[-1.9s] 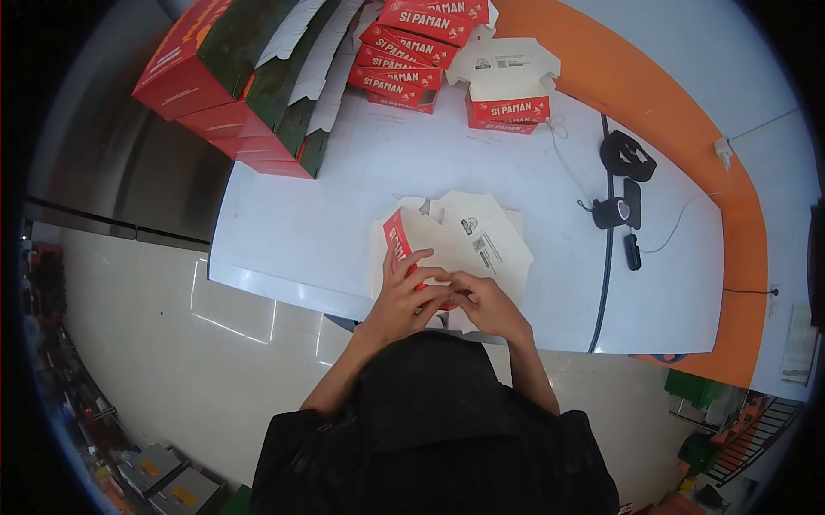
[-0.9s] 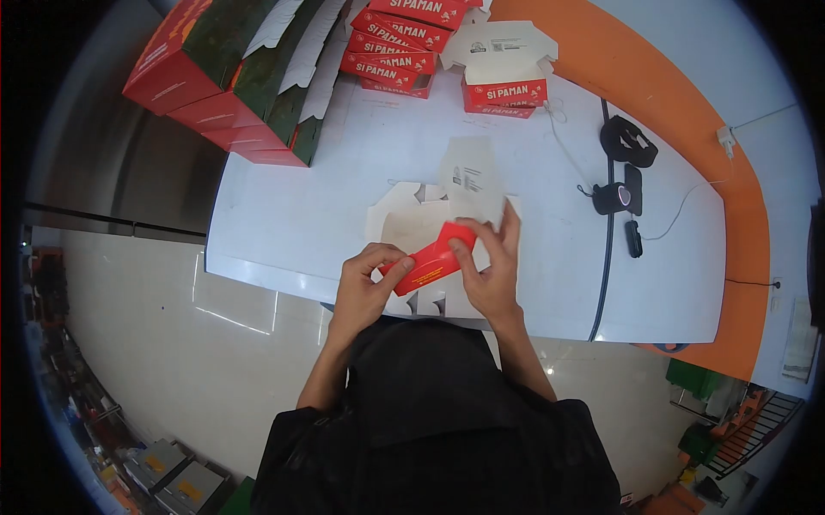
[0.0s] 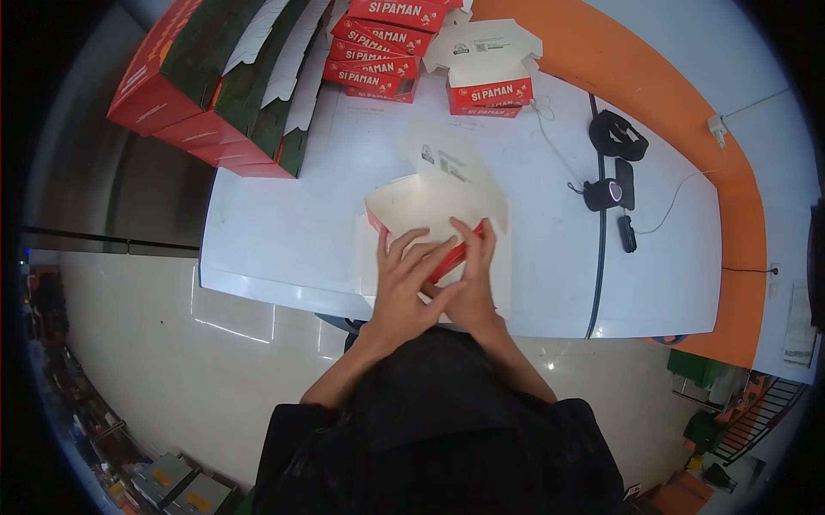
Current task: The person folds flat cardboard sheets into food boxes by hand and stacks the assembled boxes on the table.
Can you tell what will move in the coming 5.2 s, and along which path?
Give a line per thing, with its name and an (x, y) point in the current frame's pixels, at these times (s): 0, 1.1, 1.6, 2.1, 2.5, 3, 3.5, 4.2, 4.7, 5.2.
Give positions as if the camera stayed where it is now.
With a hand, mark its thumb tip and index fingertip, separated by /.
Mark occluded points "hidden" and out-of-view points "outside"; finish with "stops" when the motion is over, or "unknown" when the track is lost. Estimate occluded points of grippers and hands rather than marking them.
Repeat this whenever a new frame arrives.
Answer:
red and white Si Paman food box: (432, 216) (525, 60) (527, 33) (498, 56) (500, 82) (502, 71) (510, 68) (518, 64) stops
red and white Si Paman food box: (369, 257) (369, 257) (369, 257) (369, 257) (369, 257) (369, 257) (369, 257) (369, 257) (444, 243) (453, 251)
red and white Si Paman food box: (490, 85) (479, 99) (512, 100) stops
left hand: (457, 285)/(453, 242) (411, 298)/(412, 265) (405, 292)/(404, 262) stops
right hand: (419, 280)/(455, 220) (540, 91)/(553, 82) (537, 79)/(549, 80) (514, 94)/(526, 73) (524, 122)/(539, 109) (501, 108)/(532, 104) (515, 108)/(543, 100) (516, 99)/(554, 81) (480, 330)/(474, 275) (498, 317)/(512, 281)

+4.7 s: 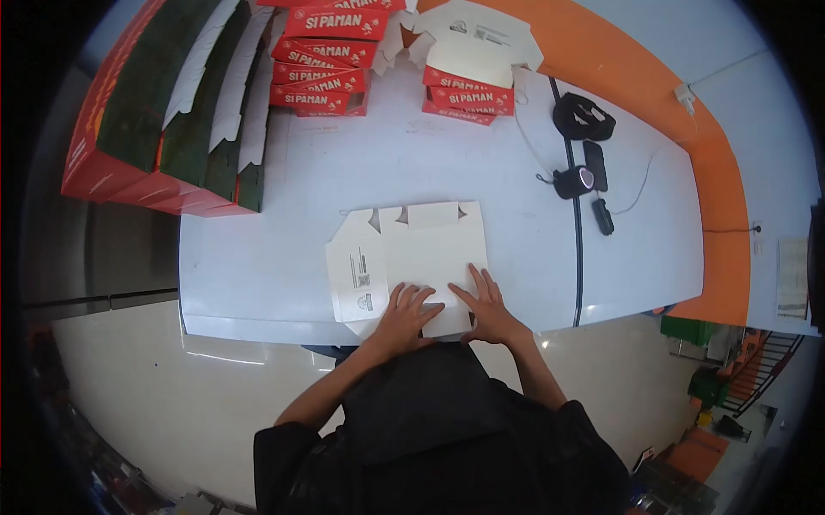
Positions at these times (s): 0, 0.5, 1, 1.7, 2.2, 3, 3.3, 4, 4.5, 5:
red and white Si Paman food box: (415, 264) (420, 269) (422, 269) (407, 270) (363, 256) (416, 257) (458, 300) (397, 263) (399, 261) (399, 268)
left hand: (434, 341)/(442, 306) (434, 321)/(435, 317) (417, 284)/(421, 281) (424, 306)/(425, 296) (353, 329)/(336, 297) (410, 320)/(418, 299) (426, 354)/(388, 289) (369, 326)/(351, 281) (391, 320)/(393, 305) (396, 333)/(396, 327)
right hand: (465, 340)/(451, 287) (481, 327)/(491, 288) (492, 289)/(507, 272) (457, 300)/(452, 292) (434, 316)/(427, 305) (417, 310)/(414, 304) (453, 330)/(454, 296) (413, 308)/(403, 302) (418, 307)/(408, 296) (413, 320)/(393, 277)

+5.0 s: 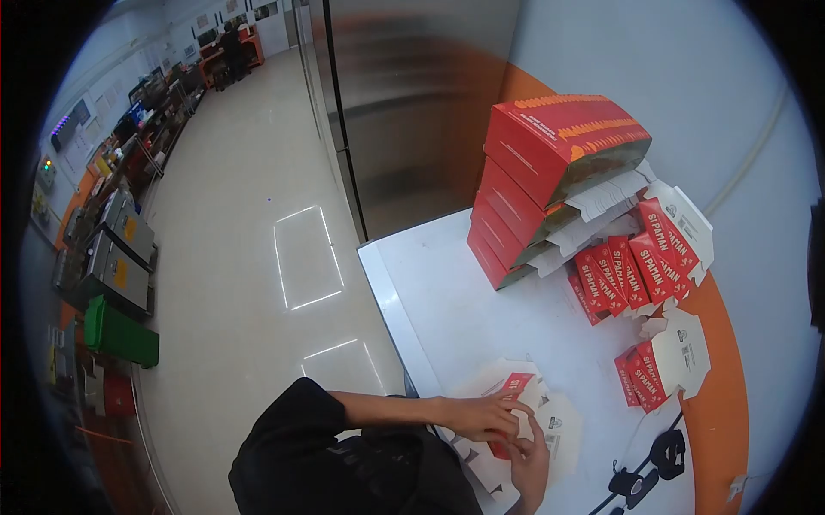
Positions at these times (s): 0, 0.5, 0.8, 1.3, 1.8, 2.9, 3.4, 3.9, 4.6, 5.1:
red and white Si Paman food box: (664, 366) (664, 366) (664, 366) (664, 366) (664, 366) (664, 366) (664, 366) (667, 345) (658, 351) (658, 351)
red and white Si Paman food box: (531, 418) (530, 399) (538, 410) (540, 415) (526, 410) (678, 354) (678, 354) (686, 331) stops
red and white Si Paman food box: (487, 463) (487, 463) (487, 463) (487, 463) (487, 463) (487, 463) (589, 436) (586, 407) (603, 432) (625, 466)
red and white Si Paman food box: (635, 379) (635, 379) (635, 379) (635, 379) (635, 379) (635, 379) (635, 379) (652, 356) stops
red and white Si Paman food box: (625, 382) (625, 382) (625, 382) (625, 382) (625, 382) (625, 382) (625, 382) (642, 353) (638, 362) (638, 362)
left hand: (502, 443)/(507, 441) (501, 407)/(498, 404) (509, 428)/(500, 424) (517, 433)/(508, 431) (520, 434)/(521, 432) (471, 469)/(502, 455) (494, 459)/(495, 457) (495, 454)/(498, 455) (518, 430)/(513, 434) (526, 430)/(525, 432)
right hand: (507, 448)/(530, 419) (574, 458)/(587, 450) (533, 435)/(546, 422) (550, 437)/(552, 431) (513, 445)/(529, 425) (634, 416)/(667, 416) (619, 405)/(629, 424) (651, 347)/(660, 359) (547, 480)/(572, 452) (557, 452)/(577, 450)

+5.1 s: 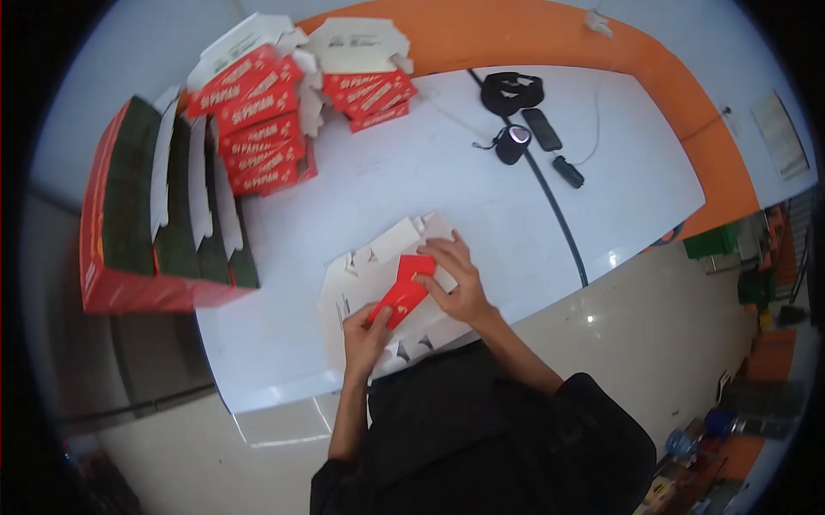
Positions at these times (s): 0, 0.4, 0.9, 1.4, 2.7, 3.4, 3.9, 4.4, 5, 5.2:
red and white Si Paman food box: (393, 286) (387, 308) (343, 331) (335, 358) (326, 349) (367, 314) (354, 336) (351, 322) (348, 335) (349, 331)
left hand: (387, 307)/(392, 304) (407, 304)/(413, 301) (418, 317)/(421, 314) (368, 362)/(369, 335) (377, 330)/(379, 313) (374, 316)/(364, 293) (373, 350)/(352, 312) (391, 334)/(387, 329) (358, 331)/(351, 328) (388, 338)/(380, 331)
right hand: (421, 278)/(423, 253) (433, 292)/(435, 279) (425, 309)/(415, 303) (443, 279)/(438, 268) (391, 314)/(384, 302) (383, 369)/(346, 336) (412, 321)/(407, 321) (405, 316)/(393, 303) (391, 329)/(375, 300) (393, 329)/(376, 305)

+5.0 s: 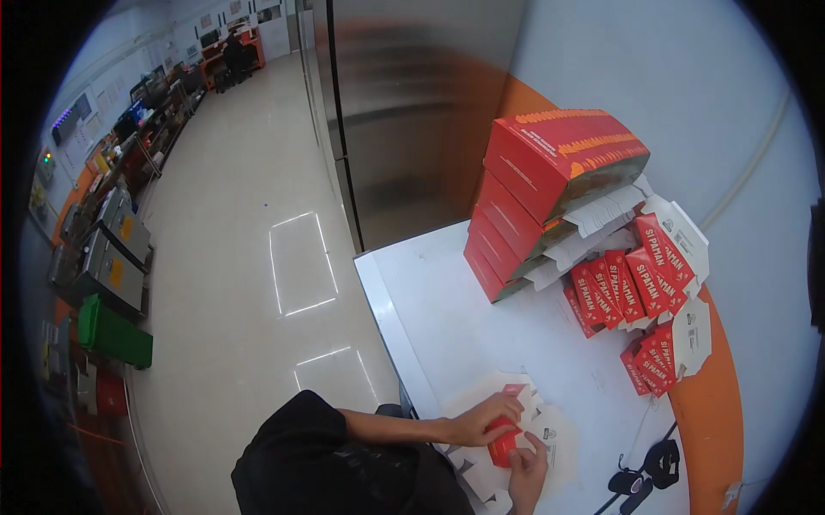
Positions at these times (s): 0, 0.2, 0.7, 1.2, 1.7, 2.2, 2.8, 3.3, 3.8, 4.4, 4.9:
red and white Si Paman food box: (526, 431) (530, 431) (535, 417) (541, 436) (560, 426) (721, 368) (691, 341) stops
red and white Si Paman food box: (480, 397) (480, 397) (480, 397) (480, 397) (480, 397) (480, 397) (480, 397) (569, 464) (567, 461) (565, 448) (556, 422)
left hand: (511, 429)/(515, 424) (506, 452)/(511, 445) (505, 425)/(498, 420) (513, 443)/(508, 439) (531, 466)/(554, 447) (468, 419)/(491, 385) (467, 482)/(505, 468) (493, 475)/(495, 471) (531, 454)/(530, 455) (526, 461)/(530, 461) (506, 432)/(521, 417)
right hand: (510, 451)/(529, 432) (514, 454)/(528, 436) (558, 470)/(572, 462) (534, 446)/(543, 439) (507, 449)/(560, 439) (707, 400)/(727, 393) (602, 448)/(627, 441) (492, 512)/(529, 499) (545, 485)/(559, 477) (538, 472)/(541, 464) (554, 479)/(558, 475)

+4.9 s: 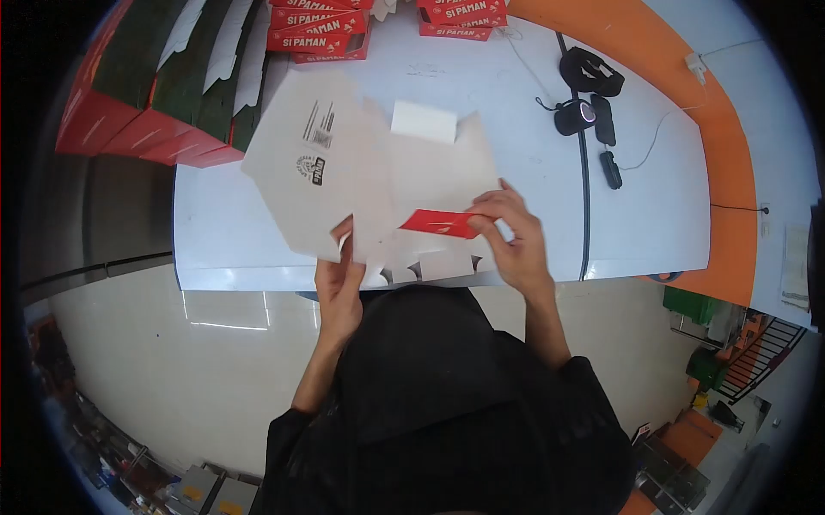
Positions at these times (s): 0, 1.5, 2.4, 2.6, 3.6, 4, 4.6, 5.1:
red and white Si Paman food box: (380, 180) (448, 227) (370, 216) (375, 221) (392, 210) (382, 201) (502, 57) outside
left hand: (359, 249)/(352, 217) (402, 234)/(391, 191) (397, 251)/(386, 237) (410, 255)/(404, 241) (370, 246)/(366, 250) (391, 250)/(379, 252) (417, 229)/(395, 169) (415, 275)/(409, 219)
right hand: (474, 218)/(473, 211) (412, 261)/(404, 192) (432, 244)/(421, 235) (422, 243)/(408, 215) (410, 218)/(404, 196) (406, 231)/(396, 211) (490, 144)/(565, 94) outside

